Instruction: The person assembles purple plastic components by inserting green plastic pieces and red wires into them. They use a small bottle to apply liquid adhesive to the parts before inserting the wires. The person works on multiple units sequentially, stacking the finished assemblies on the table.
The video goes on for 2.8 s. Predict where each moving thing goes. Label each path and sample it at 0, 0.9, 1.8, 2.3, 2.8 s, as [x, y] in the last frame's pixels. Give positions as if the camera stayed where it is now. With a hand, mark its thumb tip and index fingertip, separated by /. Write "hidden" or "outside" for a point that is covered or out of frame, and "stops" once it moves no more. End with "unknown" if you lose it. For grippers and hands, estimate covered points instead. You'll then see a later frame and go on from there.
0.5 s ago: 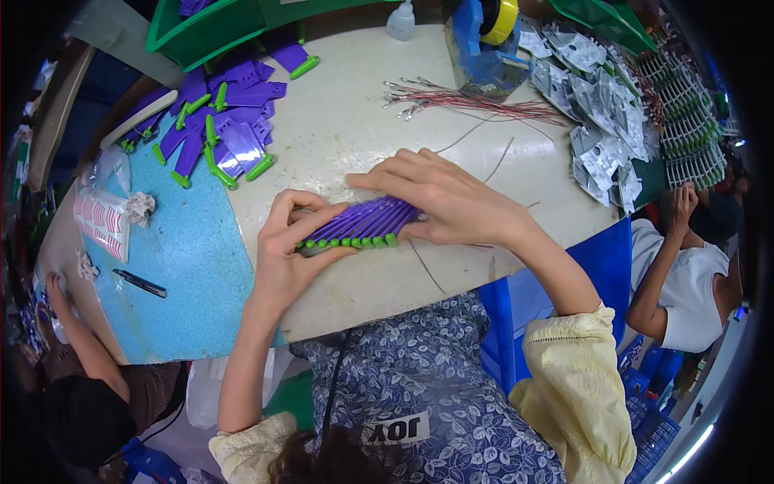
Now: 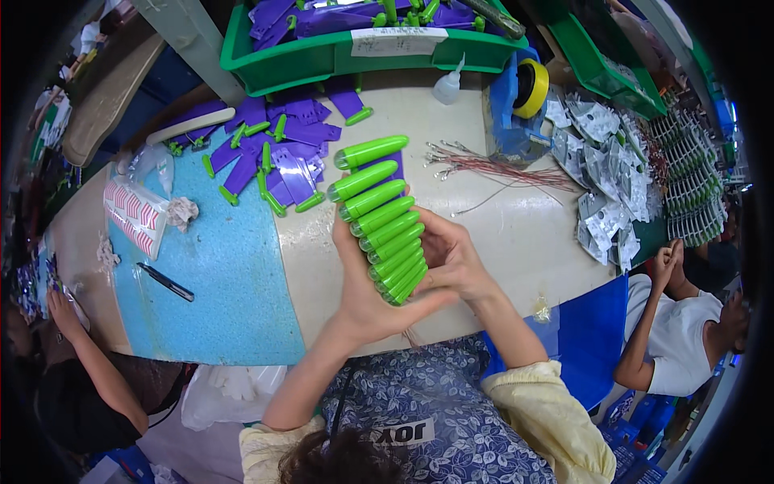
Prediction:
stack of purple plastic parts with green tips: [381, 218] [107, 141] [117, 70] stops
small bunch of purple parts with green tips: hidden hidden [272, 263] [258, 161] [281, 192]
left hand: [446, 282]/[361, 190] [153, 140]/[153, 115] [260, 250]/[252, 227] [263, 160]/[264, 148] [297, 189]/[291, 175]
right hand: [409, 290]/[387, 207] [381, 217]/[388, 159] [293, 285]/[295, 259] [360, 117]/[379, 112] [313, 111]/[344, 99]

